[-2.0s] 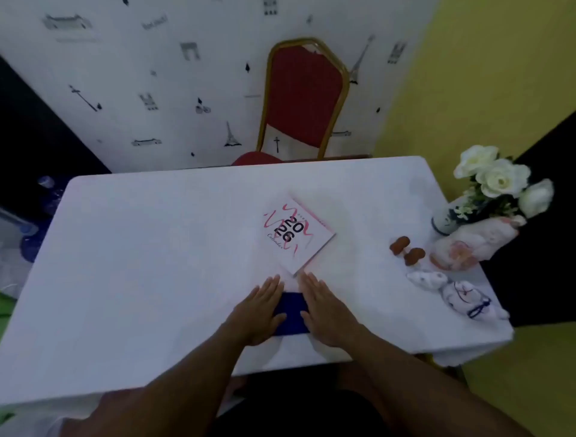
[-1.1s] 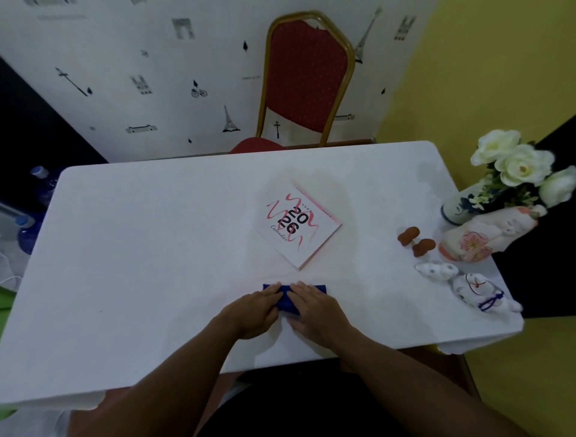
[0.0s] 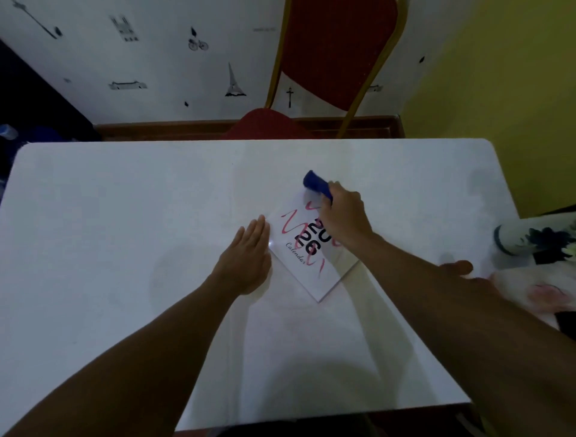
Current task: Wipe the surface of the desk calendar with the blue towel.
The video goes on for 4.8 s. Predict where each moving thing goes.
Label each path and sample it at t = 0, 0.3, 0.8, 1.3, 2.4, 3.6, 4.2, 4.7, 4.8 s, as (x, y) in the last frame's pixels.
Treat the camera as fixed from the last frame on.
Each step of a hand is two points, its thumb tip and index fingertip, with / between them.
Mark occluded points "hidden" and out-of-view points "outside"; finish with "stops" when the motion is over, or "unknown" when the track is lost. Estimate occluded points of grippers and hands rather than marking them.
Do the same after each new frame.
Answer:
blue towel: (321, 187) (316, 202) (312, 205) (310, 244) (325, 260) (338, 236) (332, 242) (320, 267) (320, 265)
right hand: (327, 197)/(326, 194) (299, 217)/(302, 193) (295, 215)/(291, 196) (296, 263)/(288, 244) (341, 261)/(329, 257) (331, 245)/(324, 227) (327, 254)/(316, 237) (314, 283)/(300, 267) (316, 280)/(301, 263)

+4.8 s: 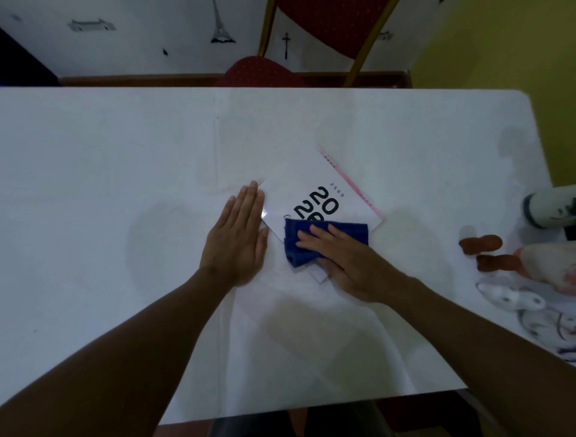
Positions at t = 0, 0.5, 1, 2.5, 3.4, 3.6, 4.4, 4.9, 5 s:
blue towel: (325, 241) (315, 196) (335, 187) (313, 243) (324, 257) (322, 204) (321, 194) (317, 271) (320, 270)
left hand: (261, 226)/(255, 191) (262, 226)/(256, 191) (261, 226)/(255, 191) (263, 226)/(256, 191) (262, 226)/(255, 190) (262, 226)/(255, 190) (261, 227)/(255, 191) (267, 227)/(260, 190) (282, 233)/(283, 195)
right hand: (320, 258)/(302, 239) (306, 219)/(292, 201) (326, 202)/(313, 184) (316, 251)/(303, 222) (325, 263)/(303, 240) (320, 208)/(303, 183) (323, 200)/(311, 171) (343, 258)/(331, 230) (350, 257)/(353, 237)

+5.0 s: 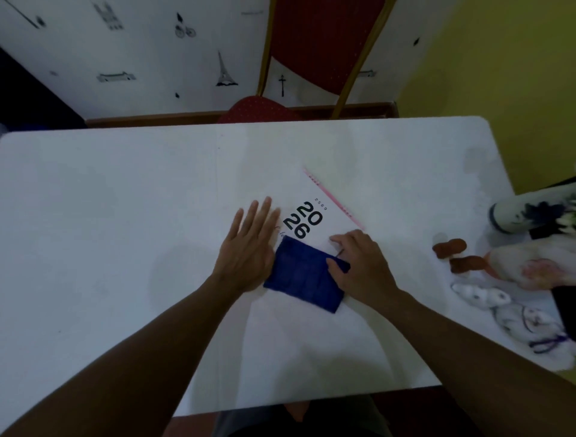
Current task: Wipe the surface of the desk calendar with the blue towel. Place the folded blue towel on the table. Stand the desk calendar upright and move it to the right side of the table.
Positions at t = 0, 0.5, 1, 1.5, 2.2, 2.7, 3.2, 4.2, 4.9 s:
blue towel: (307, 274) (314, 286) (311, 333) stops
white 2026 desk calendar: (309, 223) (309, 223) (309, 223) (309, 223) (309, 223) (306, 227) (307, 210) (307, 223) (308, 221)
left hand: (272, 241)/(273, 209) (291, 263)/(292, 257) (288, 370)/(296, 334) (288, 350)/(291, 319) (276, 232)/(262, 198) (274, 214)/(255, 188) (273, 214)/(252, 197) (244, 255)/(261, 220) (238, 263)/(254, 225)
right hand: (333, 260)/(334, 243) (338, 273)/(336, 272) (347, 358)/(332, 336) (335, 356)/(326, 326) (341, 271)/(341, 264) (332, 265)/(332, 248) (347, 240)/(360, 220) (359, 255)/(349, 238) (360, 262)/(345, 233)

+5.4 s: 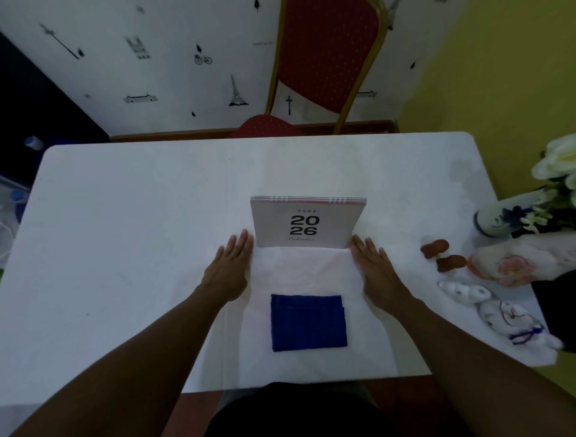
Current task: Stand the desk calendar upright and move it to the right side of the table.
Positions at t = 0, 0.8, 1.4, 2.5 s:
white 2026 desk calendar: (306, 223) (313, 216) (423, 193) (439, 203)
left hand: (240, 273)/(247, 233) (278, 236)/(275, 199) (385, 198)/(392, 161) (397, 200)/(409, 171)
right hand: (355, 272)/(353, 241) (356, 241)/(362, 201) (461, 231)/(482, 196) (474, 253)/(486, 224)

